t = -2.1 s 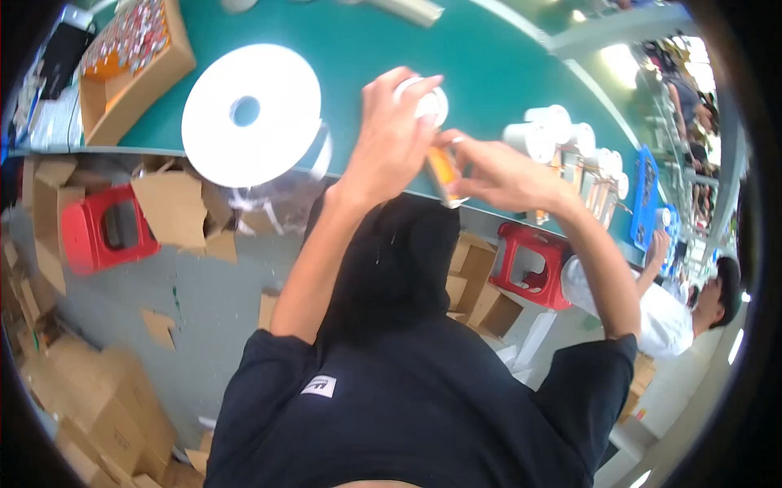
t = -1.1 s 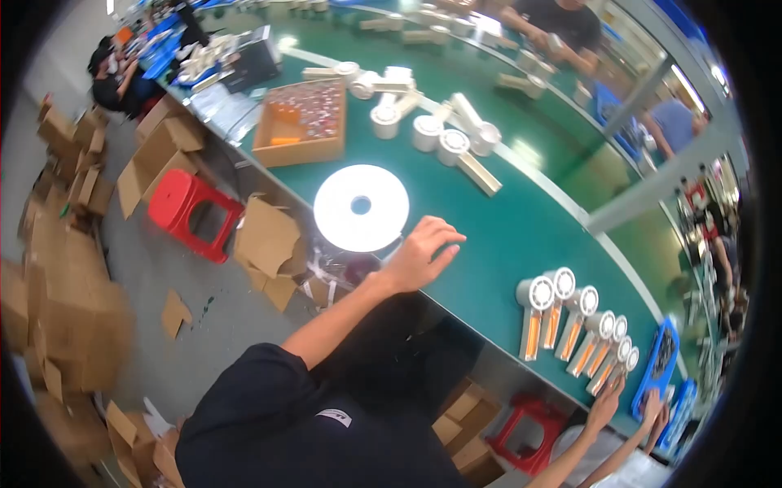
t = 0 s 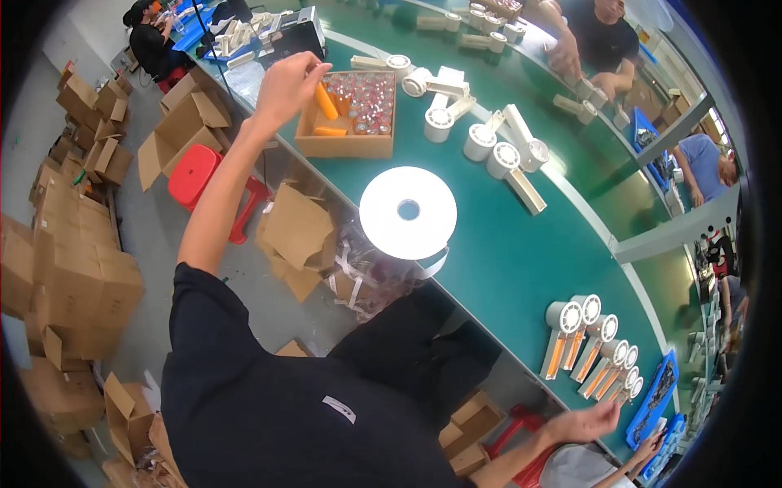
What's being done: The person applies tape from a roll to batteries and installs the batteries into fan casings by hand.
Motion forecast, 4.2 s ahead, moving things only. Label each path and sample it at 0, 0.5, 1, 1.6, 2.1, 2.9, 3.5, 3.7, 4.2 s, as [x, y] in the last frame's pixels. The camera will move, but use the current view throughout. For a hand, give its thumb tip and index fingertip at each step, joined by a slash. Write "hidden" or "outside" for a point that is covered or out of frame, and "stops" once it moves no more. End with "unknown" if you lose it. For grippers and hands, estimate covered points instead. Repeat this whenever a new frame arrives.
orange battery with wire: [325, 100] [451, 267] [467, 343] [409, 379] [500, 353] [524, 328] [601, 328] [563, 315] [540, 320]
white tape roll: [408, 212] [408, 212] [428, 206] [427, 195] [454, 281] [454, 282] [445, 336] [423, 268] [469, 279]
left hand: [327, 70]/[316, 70] [440, 253]/[446, 230] [385, 251]/[414, 213] [409, 260]/[418, 203] [411, 328]/[446, 295] [465, 333]/[452, 294] [438, 381]/[427, 330] [433, 327]/[419, 281] [449, 332]/[464, 292]
right hand: [609, 399]/[617, 396] [436, 275]/[450, 249] [464, 341]/[466, 324] [410, 379]/[416, 361] [501, 351]/[510, 333] [522, 328]/[541, 317] [585, 326]/[602, 334] [560, 318]/[590, 318] [534, 325]/[570, 309]

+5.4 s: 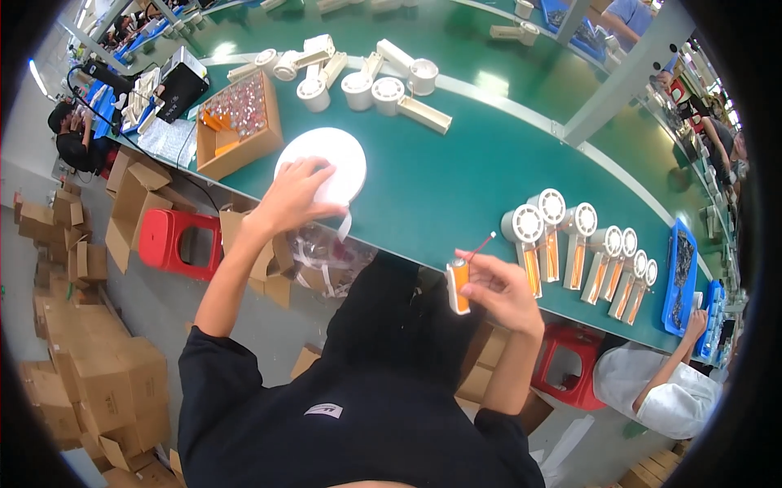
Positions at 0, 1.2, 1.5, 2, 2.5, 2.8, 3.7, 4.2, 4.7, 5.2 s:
orange battery with wire: [459, 285] [471, 292] [476, 285] [497, 273] [510, 284] [488, 234] [453, 232] [513, 250] [467, 240] [462, 238]
white fan casing: [516, 33] [516, 33] [525, 41] [443, 178] [433, 200] [441, 203] [446, 206] [446, 212] stops
left hand: [334, 218]/[335, 171] [497, 49]/[502, 38] [522, 66]/[519, 55] [448, 236]/[435, 232] [440, 207]/[424, 163] [450, 191]/[450, 165] [455, 195]/[455, 171] [454, 195]/[457, 177] stops
right hand: [461, 291]/[456, 254] [471, 294]/[481, 270] [476, 285]/[484, 262] [503, 276]/[521, 248] [515, 287]/[537, 262] [489, 237]/[509, 207] [455, 236]/[452, 207] [511, 262]/[535, 246] [473, 246]/[475, 219] [470, 246]/[467, 221]

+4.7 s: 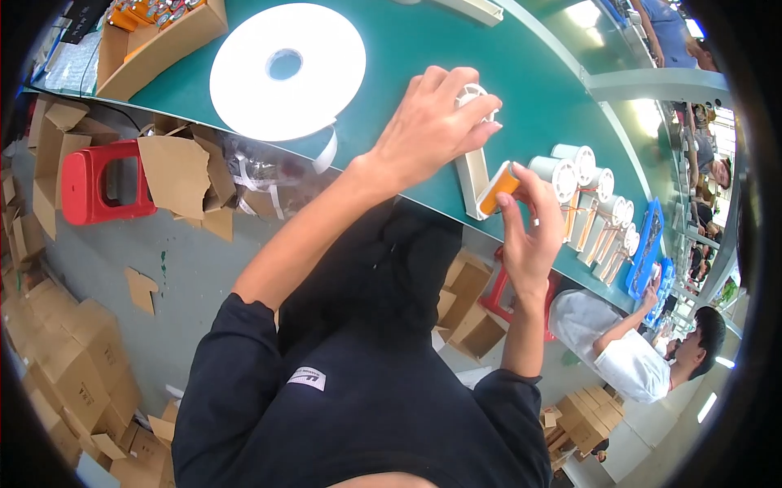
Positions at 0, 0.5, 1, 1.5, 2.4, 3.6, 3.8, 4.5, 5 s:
orange battery with wire: [499, 189] [495, 187] [509, 208] [487, 189] [527, 232] [486, 194] [484, 194] [474, 189] [470, 182]
left hand: [489, 129]/[493, 107] [485, 130]/[492, 107] [491, 136]/[501, 116] [494, 141]/[500, 115] [490, 133]/[500, 117] [502, 139]/[501, 118] [491, 138]/[498, 114] [487, 136]/[496, 112] [485, 126]/[496, 112]
right hand: [501, 196]/[517, 167] [500, 197]/[511, 169] [507, 218]/[534, 199] [492, 190]/[494, 154] [524, 246]/[565, 239] [493, 205]/[504, 178] [488, 182]/[494, 175] [483, 209]/[485, 201] [477, 205]/[477, 196]

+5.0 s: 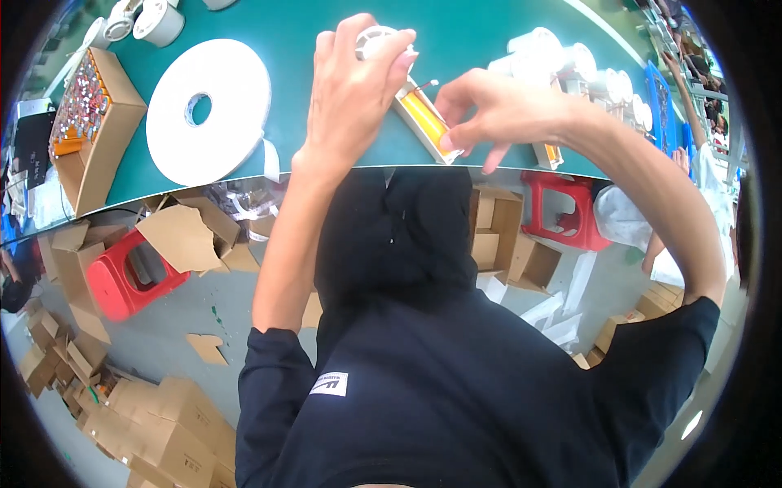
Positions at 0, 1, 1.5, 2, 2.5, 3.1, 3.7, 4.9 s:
orange battery with wire: [426, 121] [423, 121] [411, 119] [439, 123] [476, 169] [466, 133] [440, 130] [438, 125]
white fan casing: [403, 88] [400, 89] [393, 93] [405, 89] [402, 87] [415, 93] stops
left hand: [407, 58]/[412, 38] [398, 54]/[404, 34] [391, 59]/[398, 36] [400, 68]/[414, 40] [407, 64]/[417, 38] [416, 71]/[421, 43] stops
right hand: [442, 141]/[444, 132] [448, 132]/[435, 94] [410, 151]/[387, 89] [436, 164]/[423, 100] [468, 174]/[500, 176] [464, 144]/[476, 105] [442, 136]/[417, 95] [448, 149]/[460, 139]

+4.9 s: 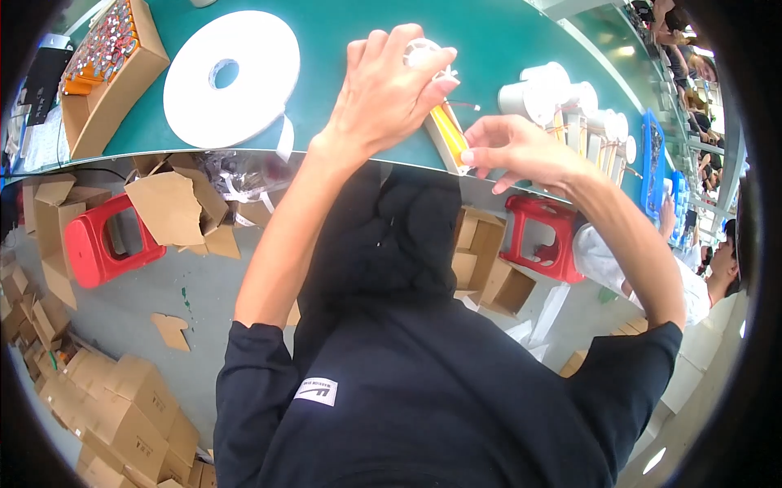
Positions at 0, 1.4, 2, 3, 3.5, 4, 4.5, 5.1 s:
orange battery with wire: [448, 134] [477, 207] [520, 239] [484, 245] [470, 248] [492, 244] [492, 245] [522, 256]
white fan casing: [435, 101] [466, 159] [524, 197] [483, 208] [473, 209] [504, 208] [507, 215] [534, 217]
left hand: [444, 80]/[449, 54] [461, 222]/[454, 173] [498, 259]/[491, 199] [463, 209]/[472, 189] [453, 219]/[461, 187] [467, 217]/[472, 195] [467, 230]/[473, 194] [484, 253]/[497, 195]
right hand: [456, 157]/[465, 151] [438, 225]/[477, 204] [465, 253]/[499, 244] [453, 248]/[459, 222] [443, 254]/[440, 226] [456, 248]/[450, 220] [458, 250]/[453, 220] [475, 262]/[477, 222]

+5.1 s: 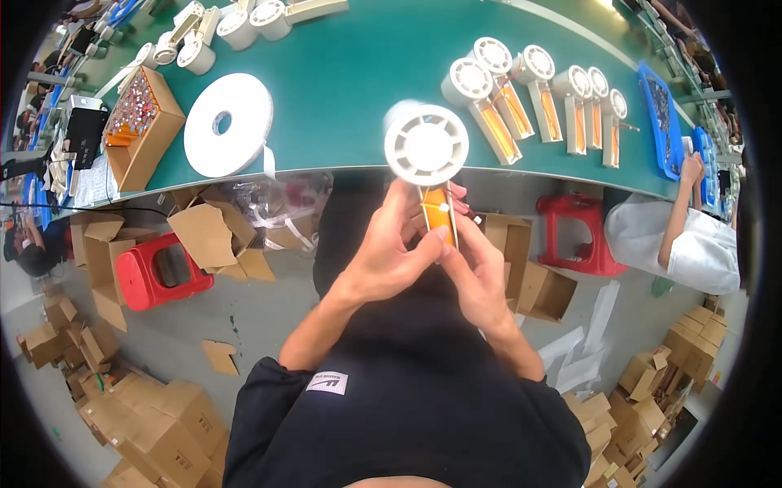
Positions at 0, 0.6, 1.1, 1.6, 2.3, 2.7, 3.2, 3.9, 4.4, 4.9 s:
orange battery with wire: [437, 217] [500, 212] [637, 147] stops
white tape roll: [227, 124] [227, 124] [227, 124] [227, 124] [227, 124] [227, 124] [234, 117] [197, 121] [138, 165] [164, 211]
white fan casing: [431, 176] [494, 173] [640, 133] stops
orange battery with wire: hidden hidden hidden hidden [118, 141] [252, 172] [318, 100] [308, 95] [325, 205] [289, 134]
left hand: [441, 234]/[442, 176] [451, 241]/[463, 178] [304, 157]/[308, 135] [119, 150]/[105, 142] [123, 139]/[109, 139] [253, 173]/[234, 162] [229, 174]/[232, 113] [256, 159]/[206, 131] [206, 173]/[146, 176] [238, 231]/[182, 216]
right hand: [437, 244]/[437, 207] [468, 234]/[486, 201] [634, 153]/[636, 161] [634, 175]/[636, 177] [591, 145]/[600, 141] [262, 189]/[247, 154] [307, 90]/[304, 100] [309, 80]/[289, 103] [324, 205]/[310, 210] [277, 144]/[270, 109]

